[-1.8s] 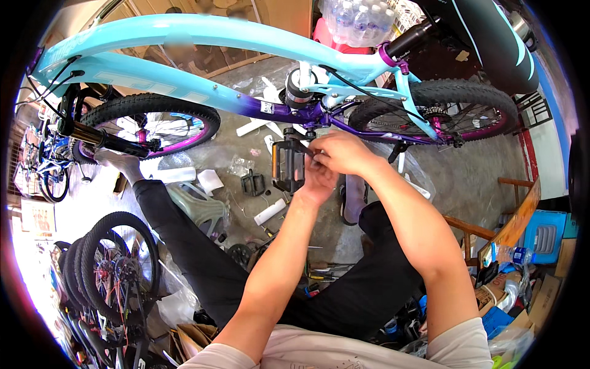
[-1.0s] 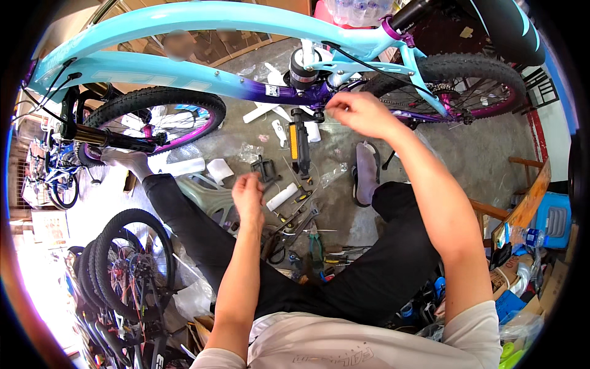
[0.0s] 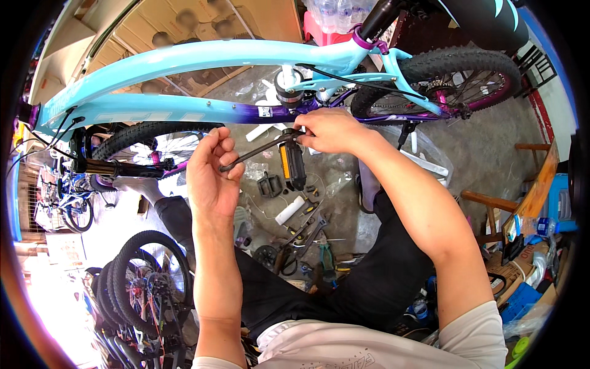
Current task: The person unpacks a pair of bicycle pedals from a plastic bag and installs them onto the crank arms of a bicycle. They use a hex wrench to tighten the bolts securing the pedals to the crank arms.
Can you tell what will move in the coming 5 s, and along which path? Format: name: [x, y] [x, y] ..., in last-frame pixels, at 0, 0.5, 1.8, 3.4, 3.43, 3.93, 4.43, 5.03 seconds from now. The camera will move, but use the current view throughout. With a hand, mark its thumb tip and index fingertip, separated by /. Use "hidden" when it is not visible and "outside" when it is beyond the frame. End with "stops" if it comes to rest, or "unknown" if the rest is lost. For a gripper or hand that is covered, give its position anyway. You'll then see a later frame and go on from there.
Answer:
steel open-ended wrench: [258, 150] [262, 142] [303, 142] [284, 155] [282, 156] [276, 198] [298, 238] hidden
black crank arm: [299, 132] [298, 132] [303, 134] [303, 134] [301, 135] [308, 134] [311, 134] [312, 136]
left hand: [211, 132]/[223, 131] [217, 122]/[228, 119] [321, 144]/[338, 144] [270, 154]/[286, 152] [275, 155]/[289, 153] [269, 200]/[272, 202] [299, 244]/[298, 248] [299, 245]/[298, 246]
right hand: [302, 142]/[302, 131] [301, 142]/[302, 131] [313, 146]/[311, 132] [314, 146]/[316, 135] [313, 146]/[315, 135] [323, 144]/[323, 129] [324, 140]/[324, 126] [431, 208]/[431, 208]

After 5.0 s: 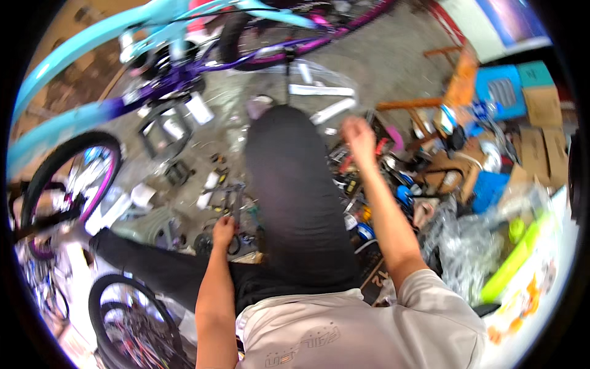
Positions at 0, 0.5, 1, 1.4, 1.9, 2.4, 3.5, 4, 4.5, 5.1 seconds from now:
screwdriver with reddish-brown handle: hidden [304, 197] [304, 197] [304, 197] [304, 197] [304, 197] [304, 197] [281, 176] [275, 170] [267, 169]
yellow and black screwdriver: hidden [303, 211] [303, 211] [303, 211] [303, 211] [303, 211] [303, 211] [303, 211] [280, 207] [280, 168]
screwdriver with pale yellow handle: hidden hidden hidden [326, 167] [344, 178] [348, 182] [348, 176] stops
left hand: [230, 219]/[231, 222] [233, 222]/[234, 224] [227, 235]/[227, 237] [226, 237]/[225, 239] [226, 237]/[226, 239] [225, 241]/[224, 243] [216, 256]/[215, 257] [219, 251]/[218, 252] [223, 230]/[222, 232] [215, 271]/[214, 272]
right hand: [341, 125]/[341, 126] [304, 240]/[304, 237] [336, 172]/[335, 160] [333, 166]/[330, 159] [350, 187]/[345, 172] [351, 183]/[357, 172] [296, 211]/[295, 208] [306, 198]/[312, 202] [270, 217]/[272, 210] [281, 181]/[282, 170]

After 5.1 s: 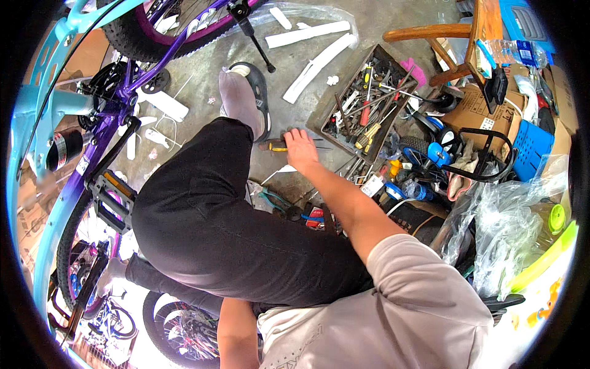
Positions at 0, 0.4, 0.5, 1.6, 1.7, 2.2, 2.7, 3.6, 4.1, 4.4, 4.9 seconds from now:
steel open-ended wrench: hidden hidden hidden hidden hidden hidden [221, 205] [190, 223] [159, 238] [156, 220] [86, 211]
screwdriver with reddish-brown handle: [268, 145] [299, 130] [326, 117] hidden hidden hidden hidden hidden hidden hidden hidden
yellow and black screwdriver: [280, 146] [316, 140] [339, 128] hidden hidden hidden hidden hidden hidden hidden hidden
left hand: [243, 258]/[244, 258] [243, 244]/[243, 244] [243, 243]/[243, 243] [258, 210]/[255, 209] [252, 203]/[252, 205] [214, 210]/[222, 206] [227, 208]/[235, 209] [187, 228]/[201, 208] [144, 263]/[160, 209] [155, 219]/[160, 201] [98, 215]/[94, 206]
right hand: [290, 150]/[289, 138] [307, 151]/[313, 134] [327, 138]/[335, 123] [356, 112]/[357, 115] [362, 89]/[362, 92] [317, 8]/[320, 5] [349, 102]/[351, 100] [73, 143]/[72, 125] [91, 164]/[91, 146] [91, 158]/[91, 141] [103, 156]/[111, 136]

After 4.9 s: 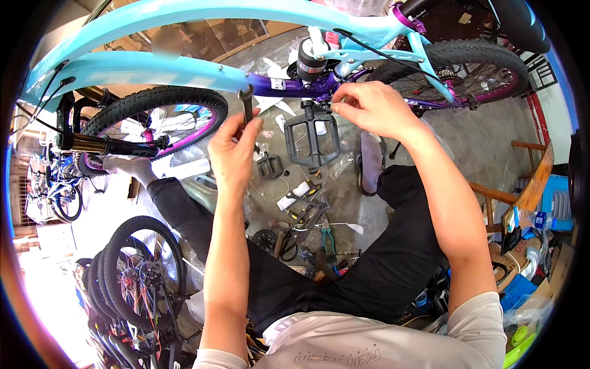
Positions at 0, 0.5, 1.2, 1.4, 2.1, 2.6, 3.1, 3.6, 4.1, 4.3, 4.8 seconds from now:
black pedal with orange reflectors: [312, 139] [312, 139] [312, 139] [312, 139] [312, 139] [295, 138] [329, 137] [329, 137] [329, 137] [314, 137] [350, 132]
steel open-ended wrench: [247, 109] [289, 88] [316, 79] [321, 79] [320, 93] [276, 124] [322, 111] [312, 97] [269, 123] [297, 120] [289, 113]
left hand: [258, 123]/[256, 115] [300, 89]/[303, 85] [325, 82]/[324, 80] [329, 82]/[328, 82] [335, 84]/[332, 68] [265, 123]/[268, 117] [347, 112]/[365, 104] [309, 97]/[284, 76] [245, 126]/[251, 121] [296, 130]/[306, 127] [340, 128]/[325, 114]
right hand: [336, 108]/[340, 103] [325, 118]/[331, 106] [328, 108]/[336, 98] [328, 109]/[336, 99] [333, 105]/[340, 97] [336, 114]/[341, 107] [333, 118]/[335, 105] [310, 71]/[301, 79] [330, 102]/[325, 101] [333, 106]/[329, 103] [319, 91]/[322, 99]

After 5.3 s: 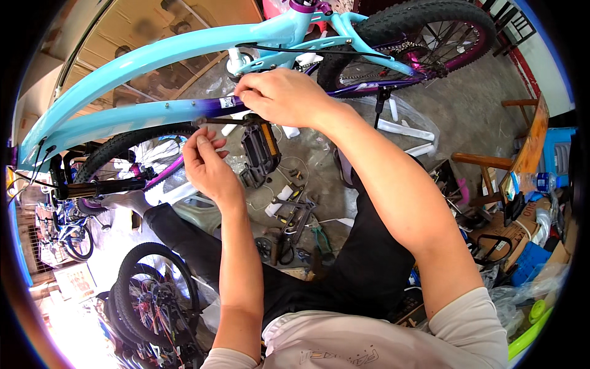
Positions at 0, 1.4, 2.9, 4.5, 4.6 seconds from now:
steel open-ended wrench: [221, 122] [228, 125] [229, 128] stops
left hand: [202, 134]/[205, 126] [207, 100]/[200, 123] [225, 134]/[207, 143] [226, 133]/[211, 141] [227, 133]/[211, 141]
right hand: [244, 95]/[243, 92] [281, 121]/[280, 115] [294, 66]/[310, 68] [322, 46]/[343, 36] [321, 46]/[342, 36]

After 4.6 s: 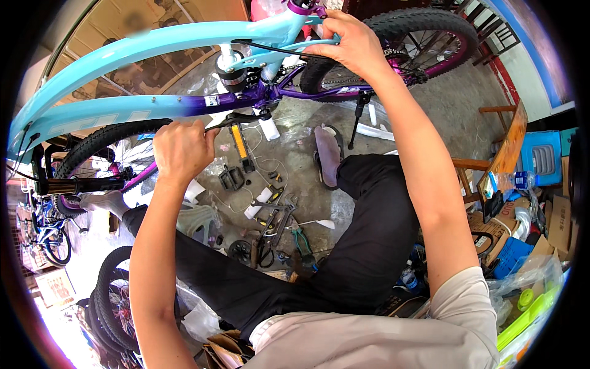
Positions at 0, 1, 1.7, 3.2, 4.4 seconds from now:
black pedal with orange reflectors: [242, 148] [242, 148] [242, 148] [249, 142] [277, 134]
steel open-ended wrench: [218, 126] [219, 125] [216, 127] [226, 125] [258, 114]
black crank arm: [251, 117] [251, 117] [251, 117] [253, 115] [263, 107]
left hand: [212, 131]/[197, 138] [215, 130]/[198, 138] [215, 130]/[197, 139] [226, 129]/[209, 140] [254, 125]/[233, 128]
right hand: [312, 49]/[332, 40] [307, 54]/[318, 35] [306, 56]/[322, 38] [317, 47]/[330, 39] [321, 48]/[330, 40]

